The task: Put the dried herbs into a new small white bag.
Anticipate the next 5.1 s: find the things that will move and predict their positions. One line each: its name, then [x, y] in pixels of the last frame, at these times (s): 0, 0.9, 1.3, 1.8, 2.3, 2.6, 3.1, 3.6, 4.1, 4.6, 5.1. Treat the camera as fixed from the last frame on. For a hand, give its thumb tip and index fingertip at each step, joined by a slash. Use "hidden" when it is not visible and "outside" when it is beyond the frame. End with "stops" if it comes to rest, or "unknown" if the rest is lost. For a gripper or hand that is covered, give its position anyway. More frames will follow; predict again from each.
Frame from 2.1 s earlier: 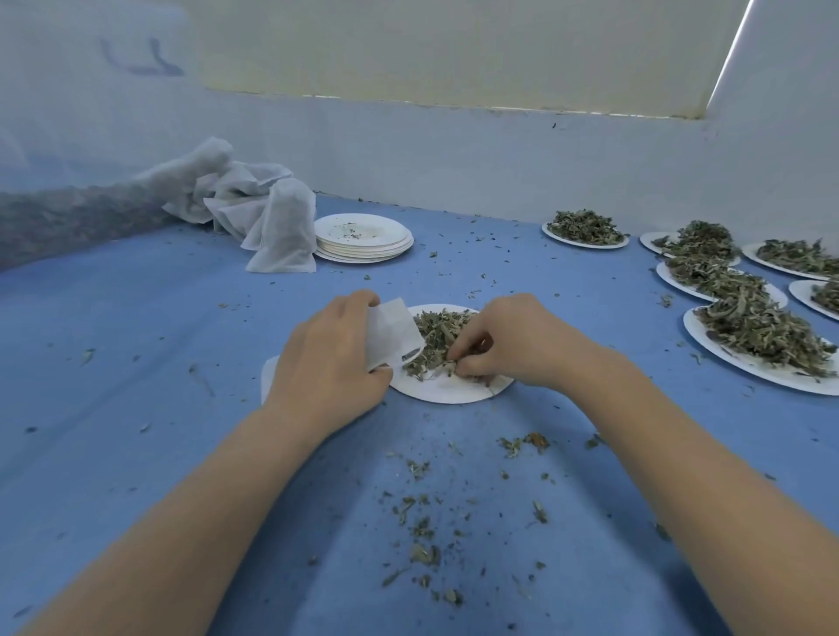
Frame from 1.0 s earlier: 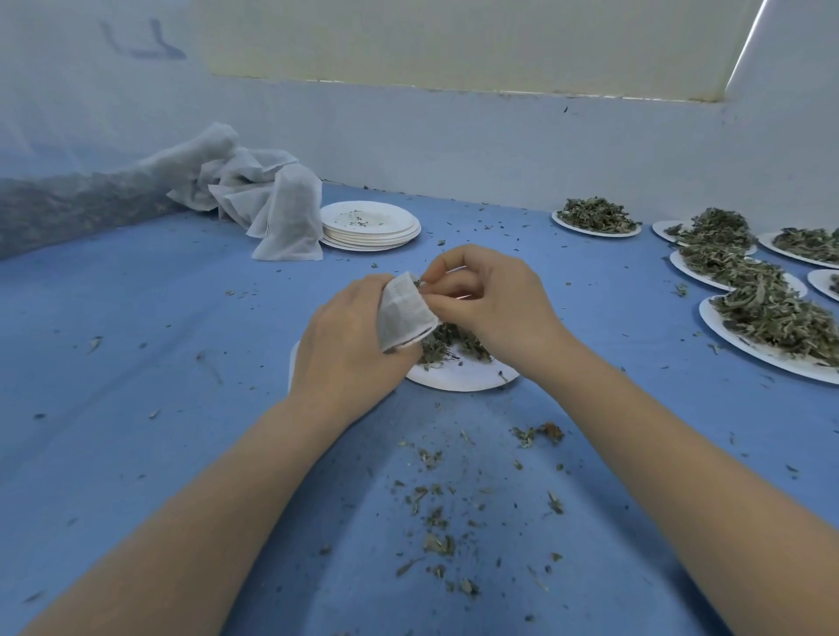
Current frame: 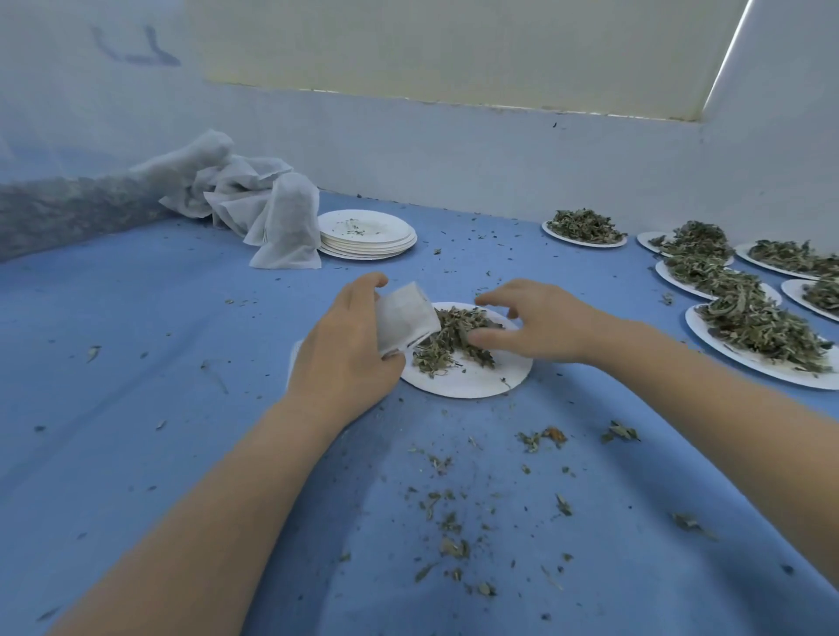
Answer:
small white drawstring bag: [400, 319] [397, 323] [402, 317] [401, 314] [406, 316] [409, 322] [395, 305] [380, 308] stops
left hand: [396, 345]/[385, 272] [393, 349]/[381, 296] [411, 341]/[390, 290] [429, 333]/[405, 290] [433, 333]/[408, 287] [420, 339]/[411, 283] [398, 331]/[375, 256] [398, 329]/[358, 272] [391, 324]/[355, 276] [393, 325]/[357, 280] [398, 324]/[366, 282]
right hand: [466, 333]/[470, 302] [487, 301]/[480, 287] [439, 298]/[432, 284] [429, 301]/[418, 282] [416, 319]/[401, 294] [414, 313]/[404, 316] [492, 276]/[447, 276] [488, 305]/[447, 303] [474, 311]/[438, 307] [440, 313]/[433, 304] [423, 270]/[420, 253]

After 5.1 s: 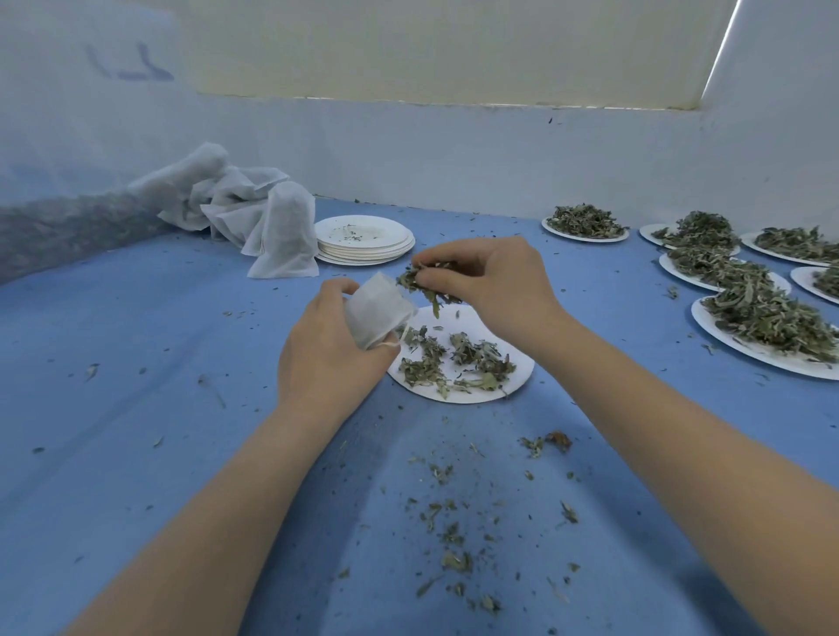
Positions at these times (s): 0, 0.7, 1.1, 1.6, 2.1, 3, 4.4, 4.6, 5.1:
small white drawstring bag: [374, 311] [384, 309] [399, 318] [408, 329] [386, 299] [354, 294] [402, 320] stops
bunch of dried green herbs: [448, 344] [452, 359] [461, 369] [461, 369] [461, 369] [443, 373] [454, 295] [421, 296] [462, 370]
left hand: [395, 331]/[361, 289] [418, 322]/[385, 294] [419, 334]/[393, 289] [420, 349]/[400, 298] [407, 313]/[374, 260] [375, 298]/[345, 287] [416, 336]/[392, 287] [419, 330]/[394, 288] [406, 340]/[402, 292]
right hand: [418, 274]/[413, 258] [404, 301]/[379, 278] [413, 316]/[383, 324] [417, 321]/[396, 332] [443, 283]/[417, 278] [402, 357]/[401, 342] [427, 310]/[411, 298] [422, 314]/[406, 288] [430, 317]/[412, 329]

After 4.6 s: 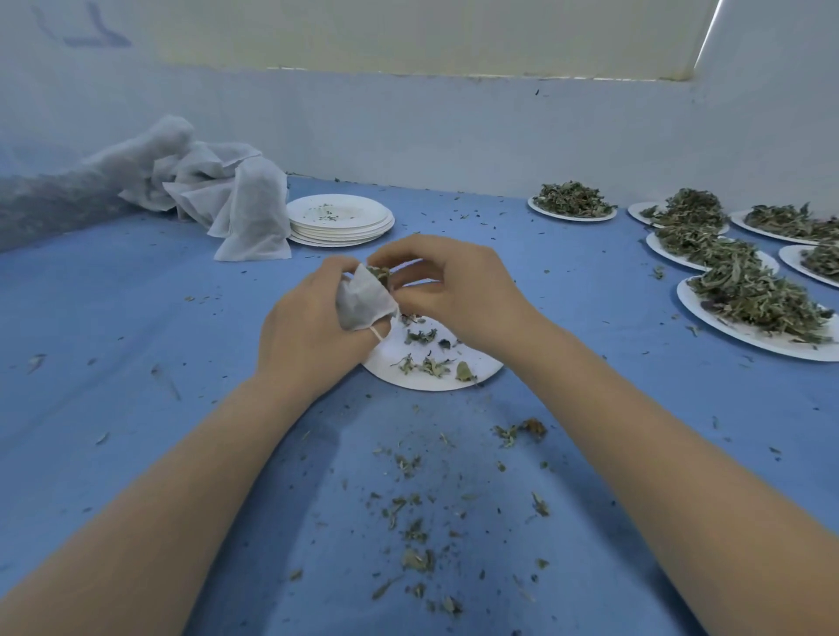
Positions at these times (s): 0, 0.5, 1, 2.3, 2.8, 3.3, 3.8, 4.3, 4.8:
small white drawstring bag: [362, 300] [369, 300] [373, 303] [352, 278] [352, 278] [354, 284] [357, 286] stops
bunch of dried green herbs: [383, 277] [428, 356] [428, 356] [428, 356] [430, 356] [429, 364] [417, 349] [417, 343] [385, 287]
left hand: [389, 314]/[364, 269] [377, 325]/[371, 274] [382, 321]/[369, 273] [348, 308]/[331, 247] [344, 311]/[327, 262] [348, 318]/[331, 272] stops
right hand: [391, 297]/[372, 268] [400, 300]/[382, 313] [390, 285]/[365, 275] [436, 257]/[398, 258] [455, 305]/[405, 317] [424, 352]/[419, 323] [400, 362]/[400, 323] [404, 343]/[405, 342] [410, 272]/[410, 283]

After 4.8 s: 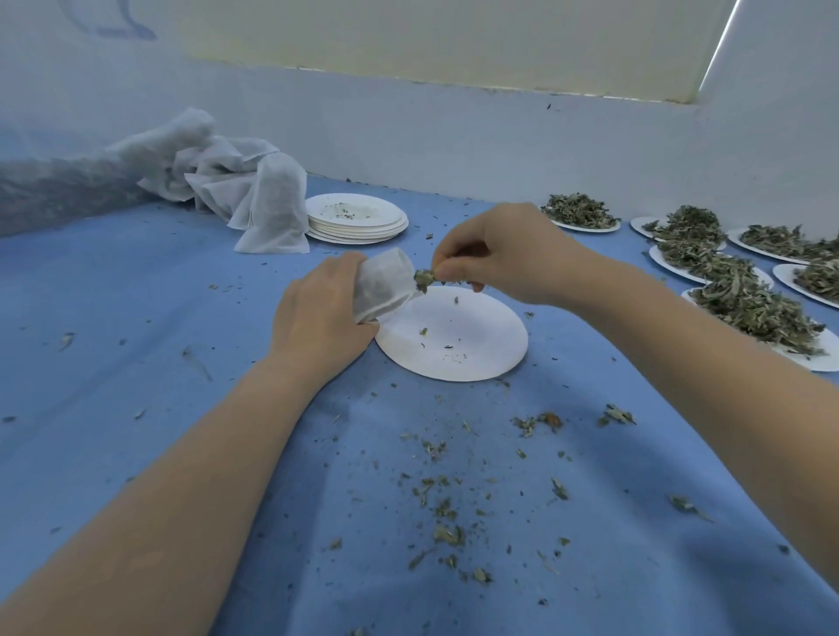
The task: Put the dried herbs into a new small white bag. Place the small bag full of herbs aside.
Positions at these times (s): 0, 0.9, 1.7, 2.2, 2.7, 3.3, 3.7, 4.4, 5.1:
small white drawstring bag: [383, 285] [387, 281] [397, 287] [365, 275] [303, 226] [278, 195] stops
white paper plate: [451, 333] [451, 333] [451, 333] [444, 333] [417, 274] [356, 206] stops
left hand: [370, 315]/[360, 266] [390, 308]/[384, 256] [413, 303]/[396, 255] [383, 299]/[353, 252] [327, 246]/[286, 230] [288, 221]/[246, 193] [292, 213]/[235, 163] [666, 317]/[641, 250] [775, 367]/[699, 258]
right hand: [438, 269]/[437, 279] [412, 261]/[386, 263] [404, 274]/[386, 281] [427, 360]/[463, 280] [393, 307]/[461, 226] [332, 216]/[395, 199] [326, 225]/[382, 197] [699, 338]/[713, 231] [771, 377]/[817, 300]

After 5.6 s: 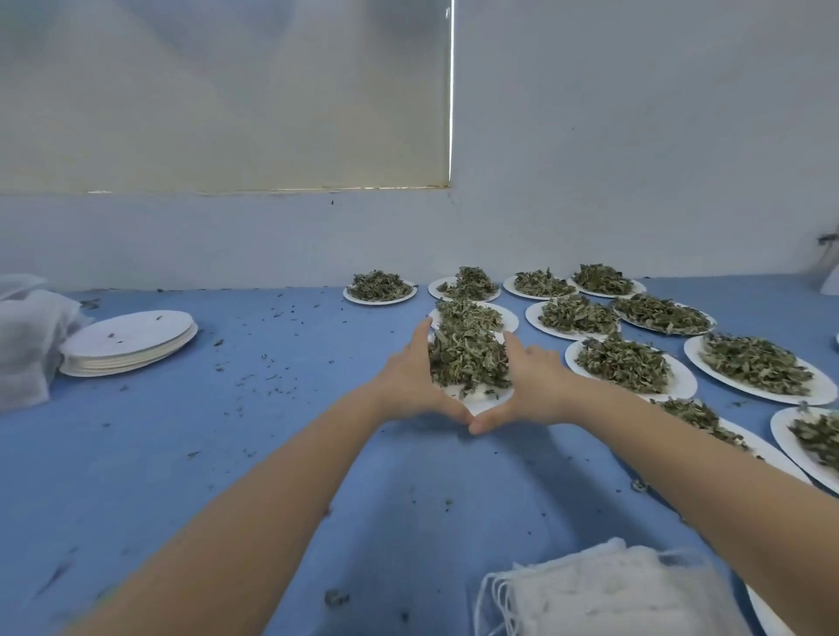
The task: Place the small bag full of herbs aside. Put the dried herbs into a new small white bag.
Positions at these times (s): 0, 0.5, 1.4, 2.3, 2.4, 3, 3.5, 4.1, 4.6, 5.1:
white paper plate with dried herbs: [469, 370] [235, 416] [82, 480] [69, 495] stops
small white drawstring bag: [610, 594] [610, 594] hidden outside [642, 632] [599, 600] [362, 462] [222, 388] [200, 376] [164, 409]
left hand: [475, 417]/[430, 314] [230, 489]/[183, 345] [67, 530]/[11, 392] outside/[545, 541] outside/[574, 570] [516, 607]/[508, 528] [294, 397]/[311, 408] [136, 318]/[138, 330] [117, 381]/[166, 294] [179, 437]/[162, 348]
right hand: [462, 431]/[502, 326] [212, 506]/[282, 360] [81, 560]/[191, 389] outside/[558, 564] outside/[587, 571] [571, 577]/[566, 532] [360, 431]/[366, 384] [127, 374]/[163, 384] [154, 365]/[99, 375] [81, 296]/[33, 403]

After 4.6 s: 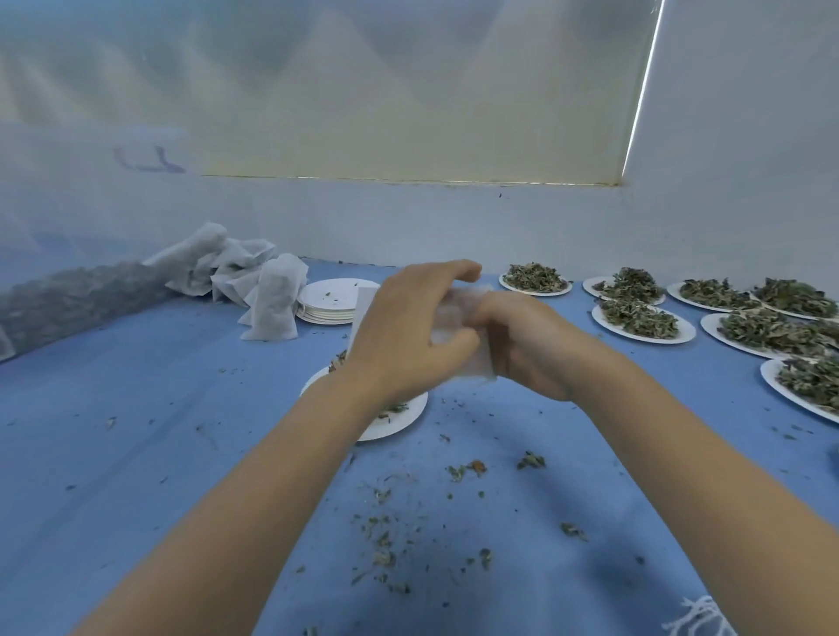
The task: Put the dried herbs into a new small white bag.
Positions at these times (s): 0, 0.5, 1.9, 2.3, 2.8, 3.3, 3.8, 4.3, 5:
small white drawstring bag: [439, 334] [410, 357] [302, 384] [314, 385] [316, 380] [317, 381] [323, 386] [310, 372] [314, 376]
left hand: [467, 325]/[482, 266] [455, 377]/[451, 307] [299, 397]/[302, 360] [322, 390]/[315, 362] [329, 386]/[313, 354] [333, 383]/[320, 359] [333, 399]/[326, 356] [295, 390]/[297, 346] [304, 389]/[305, 348]
right hand: [461, 319]/[419, 321] [457, 261]/[392, 333] [351, 364]/[357, 347] [333, 379]/[329, 364] [320, 381]/[324, 359] [323, 384]/[303, 380] [324, 394]/[313, 392] [335, 413]/[362, 397] [341, 369]/[331, 364]

